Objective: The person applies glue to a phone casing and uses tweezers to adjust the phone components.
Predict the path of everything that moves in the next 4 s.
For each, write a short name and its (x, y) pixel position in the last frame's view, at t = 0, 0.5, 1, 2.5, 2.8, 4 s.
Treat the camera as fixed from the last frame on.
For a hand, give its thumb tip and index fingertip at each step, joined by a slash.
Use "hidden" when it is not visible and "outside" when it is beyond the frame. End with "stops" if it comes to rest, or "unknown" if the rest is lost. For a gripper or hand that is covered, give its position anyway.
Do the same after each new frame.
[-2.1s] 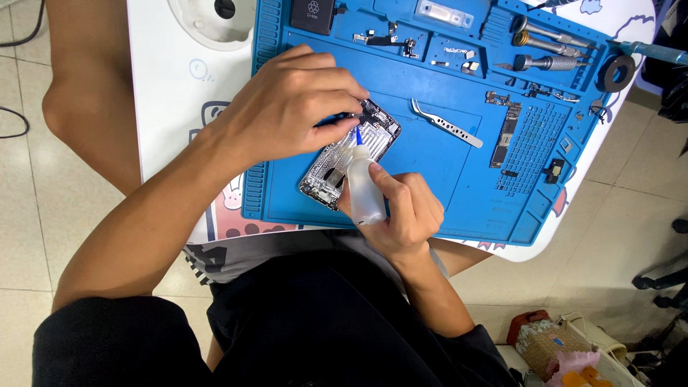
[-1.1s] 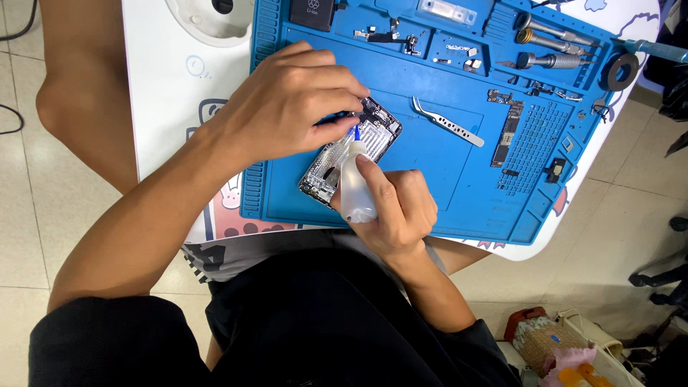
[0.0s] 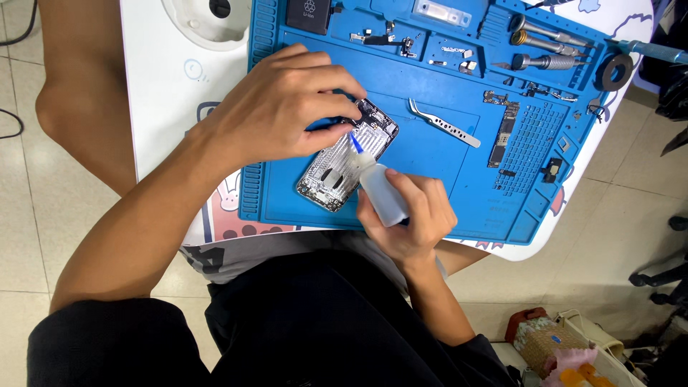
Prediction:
translucent glue bottle with blue nozzle: (381, 189) (430, 183) (430, 181) (426, 177) stops
left hand: (351, 124)/(354, 115) (350, 132)/(340, 129) (354, 130)/(344, 126) (356, 124)/(333, 128) (354, 119)/(331, 129) (357, 130)/(338, 129)
right hand: (364, 186)/(391, 175) (417, 196)/(452, 176) (416, 193)/(452, 176) (411, 187)/(442, 165) stops

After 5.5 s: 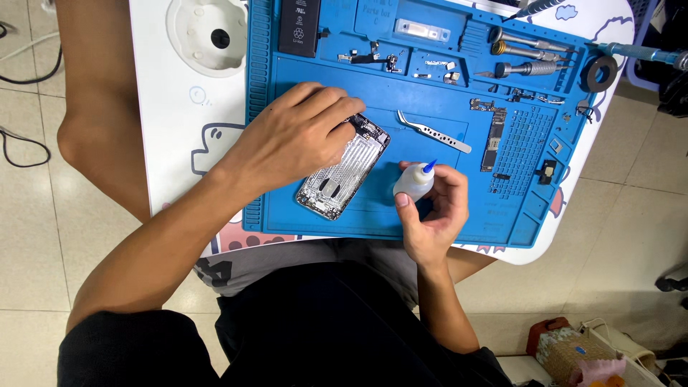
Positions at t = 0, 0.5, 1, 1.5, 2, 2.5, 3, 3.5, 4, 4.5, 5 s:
translucent glue bottle with blue nozzle: (414, 183) (413, 183) (411, 183) (410, 184) (409, 184) (404, 193) (368, 238) (377, 237) (390, 233) stops
open silver phone casing: (343, 167) (343, 167) (342, 167) (340, 168) (337, 168) (347, 175) (345, 175) (348, 179) stops
left hand: (335, 126)/(332, 134) (341, 132)/(337, 133) (341, 114)/(334, 133) (342, 114)/(339, 128) (339, 114)/(342, 124) (354, 132)/(344, 133) (351, 131)/(341, 133) (352, 136)/(345, 135) (352, 139)/(344, 139) (345, 134)/(334, 144) (344, 135)/(335, 144)
right hand: (399, 193)/(429, 171) (399, 193)/(431, 173) (395, 194)/(426, 173) (394, 194)/(425, 173) (393, 194)/(424, 174) (391, 207)/(420, 183) (361, 255)/(375, 222) (368, 255)/(381, 217) (384, 253)/(397, 212) stops

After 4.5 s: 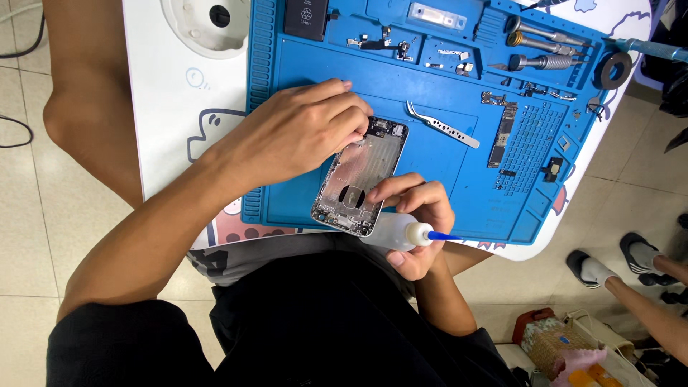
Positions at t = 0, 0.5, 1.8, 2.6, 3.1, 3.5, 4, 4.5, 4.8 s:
translucent glue bottle with blue nozzle: (396, 231) (396, 230) (490, 136) (208, 4) (216, 7) stops
open silver phone casing: (360, 175) (360, 176) (370, 165) (371, 180) (395, 169) (391, 158) (376, 169) (371, 173) (369, 172)
curved metal tweezers: (443, 127) (443, 127) (443, 127) (443, 127) (443, 127) (448, 123) (410, 148) stops
left hand: (352, 125)/(342, 136) (352, 127)/(343, 136) (351, 149)/(357, 158) (343, 144)/(344, 164) (384, 152)/(390, 158) (384, 153)/(378, 143) (368, 162)/(366, 127) (349, 161)/(375, 109) (341, 166)/(380, 108)
right hand: (391, 252)/(403, 209) (392, 250)/(400, 209) (473, 156)/(510, 119) (219, 24)/outside (426, 27)/(432, 25) (450, 124)/(452, 118) (410, 149)/(410, 145) (409, 149)/(412, 148) (404, 153)/(408, 152)

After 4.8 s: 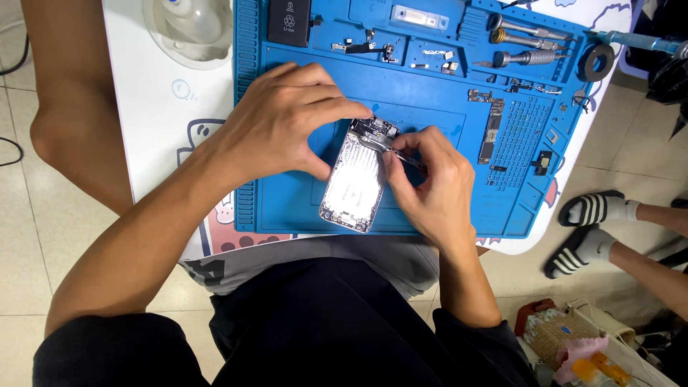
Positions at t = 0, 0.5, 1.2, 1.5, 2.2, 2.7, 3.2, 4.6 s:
left hand: (330, 170)/(365, 112) (328, 169)/(361, 110) (337, 178)/(357, 119) (331, 209)/(364, 122) (352, 136)/(348, 140) (357, 133)/(344, 146) (348, 133)/(332, 151) (355, 148)/(340, 148)
right hand: (392, 154)/(395, 153) (387, 151)/(389, 154) (386, 154)/(392, 154) (385, 156)/(392, 156) (390, 158)/(395, 159) (389, 158)/(395, 160) (389, 155)/(395, 154) (385, 139)/(395, 133)

